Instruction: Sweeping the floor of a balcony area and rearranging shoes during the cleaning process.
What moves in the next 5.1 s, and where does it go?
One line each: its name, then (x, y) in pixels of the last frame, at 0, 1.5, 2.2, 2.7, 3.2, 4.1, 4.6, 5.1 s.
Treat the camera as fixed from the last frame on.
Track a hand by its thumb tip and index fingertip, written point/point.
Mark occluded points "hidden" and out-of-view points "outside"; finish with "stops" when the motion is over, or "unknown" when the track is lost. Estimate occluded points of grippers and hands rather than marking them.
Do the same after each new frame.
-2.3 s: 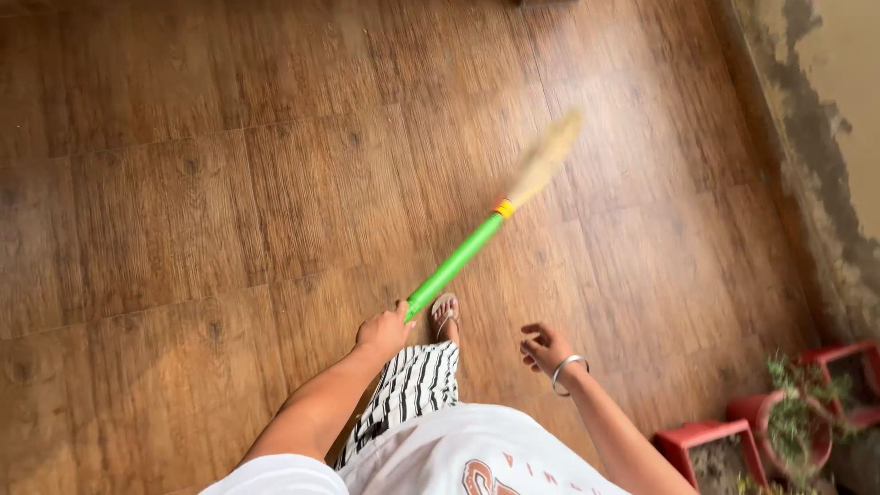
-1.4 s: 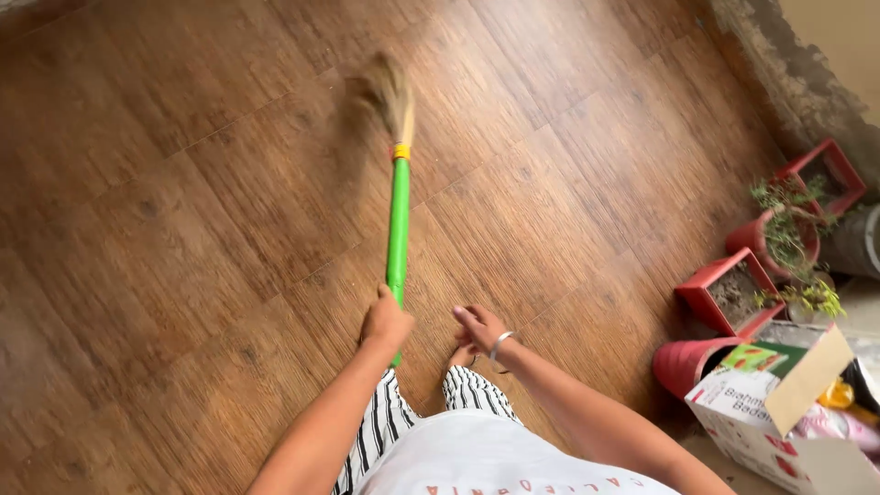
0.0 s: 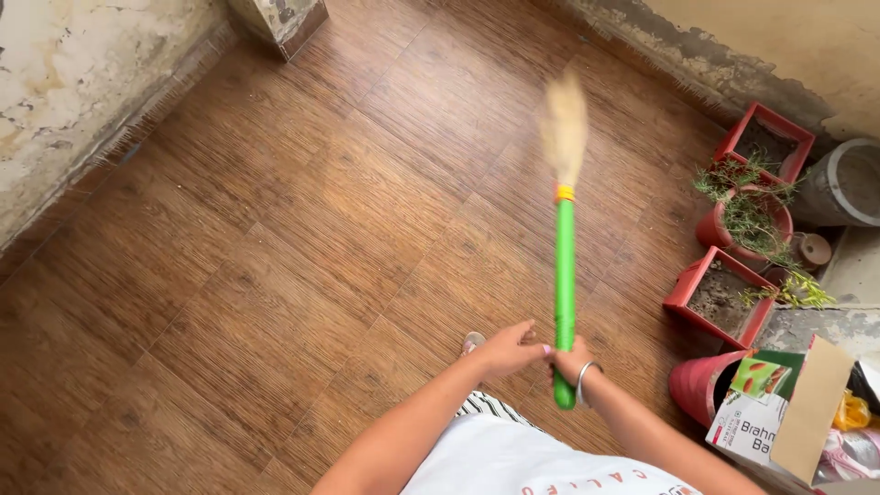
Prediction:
grass broom with green handle: (565, 227) (356, 45) outside (268, 3) (247, 55) (251, 235) (287, 162) (194, 261)
left hand: (545, 352)/(527, 320) (429, 101)/(408, 102) outside outside/(355, 25) (310, 31)/(329, 42) (306, 272)/(294, 293) (322, 231)/(314, 248) (259, 290)/(255, 314)
right hand: (548, 347)/(554, 345) (433, 132)/(436, 122) outside (367, 7)/(352, 5) (326, 66)/(330, 68) (286, 105)/(288, 112) (278, 118)/(279, 124) (285, 107)/(287, 112)

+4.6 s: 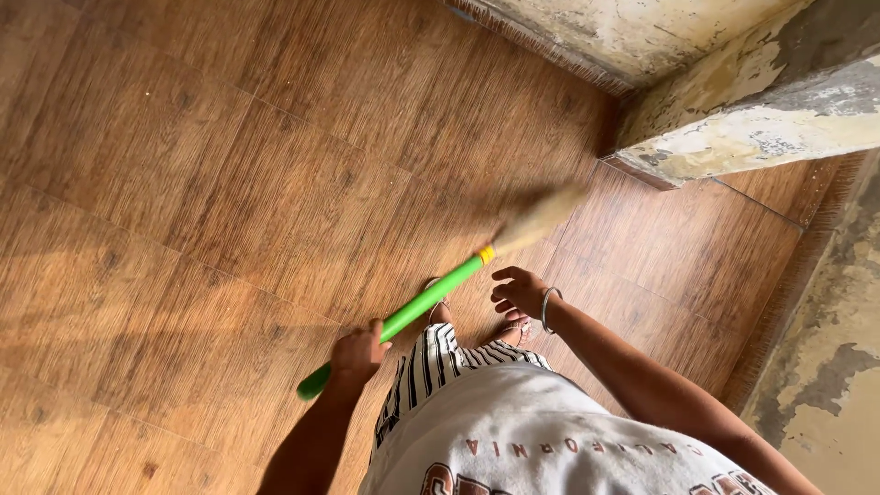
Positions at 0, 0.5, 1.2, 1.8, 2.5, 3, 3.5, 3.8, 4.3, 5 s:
grass broom with green handle: (461, 274) (327, 210) (473, 261) (533, 277) (662, 262) (731, 219) (564, 96) (602, 117) outside (567, 205)
left hand: (387, 342)/(369, 330) (306, 300)/(281, 299) (413, 309)/(402, 304) (429, 360)/(434, 332) (648, 295)/(631, 298) (685, 246)/(673, 256) (600, 149)/(595, 164) (605, 138)/(595, 154) (540, 1)/(536, 24) (544, 71)/(550, 67)
right hand: (495, 291)/(493, 279) (511, 293)/(510, 281) (529, 310)/(528, 301) (536, 327)/(526, 323) (676, 316)/(672, 318) (749, 248)/(740, 255) (609, 157)/(592, 157) (626, 154)/(628, 161) (504, 44)/(489, 20) (581, 80)/(555, 78)

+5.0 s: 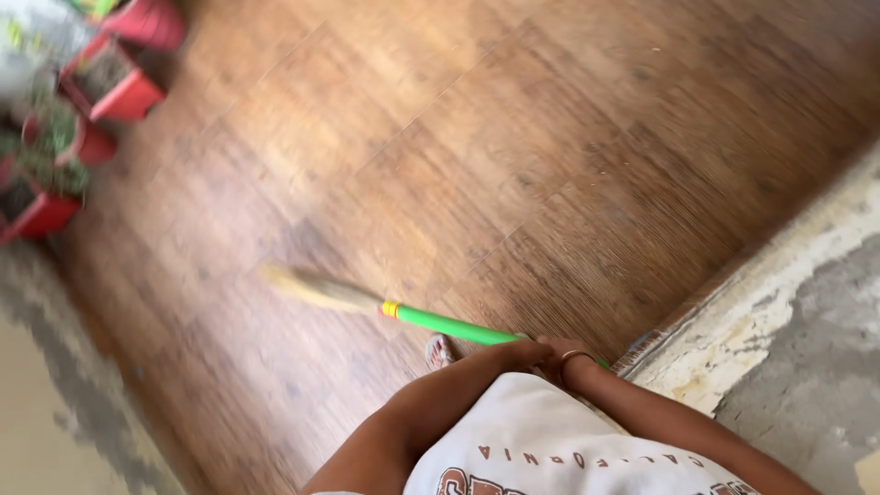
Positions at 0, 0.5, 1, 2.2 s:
grass broom with green handle: (424, 319) (570, 273) (401, 305) (275, 278)
left hand: (554, 356)/(556, 367) (538, 349)/(526, 359) (522, 330)/(525, 351) (360, 255)/(364, 279)
right hand: (530, 374)/(541, 356) (652, 358)/(677, 364) (522, 355)/(522, 330) (378, 273)/(388, 271)

